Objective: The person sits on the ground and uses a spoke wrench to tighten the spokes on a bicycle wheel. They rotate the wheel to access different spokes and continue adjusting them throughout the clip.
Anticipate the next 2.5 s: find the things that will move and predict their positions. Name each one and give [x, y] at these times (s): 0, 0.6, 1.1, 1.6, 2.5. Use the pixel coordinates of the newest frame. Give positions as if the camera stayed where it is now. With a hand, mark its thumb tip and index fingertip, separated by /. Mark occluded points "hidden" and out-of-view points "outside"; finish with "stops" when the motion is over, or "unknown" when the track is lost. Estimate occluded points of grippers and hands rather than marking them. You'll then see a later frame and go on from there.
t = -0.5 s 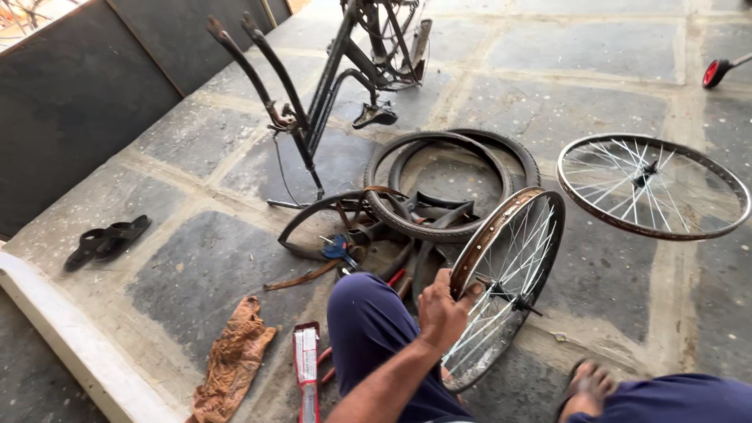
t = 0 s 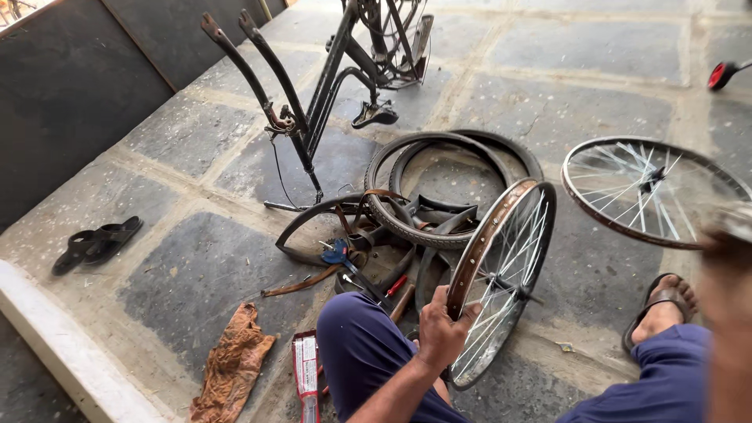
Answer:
rusty spoked bicycle wheel: [499, 283] [501, 264] [510, 264] [511, 259] [525, 268]
left hand: [478, 303]/[461, 299] [470, 293]/[458, 289] [489, 304]/[471, 295] [497, 270]/[476, 231] [506, 288]/[491, 240]

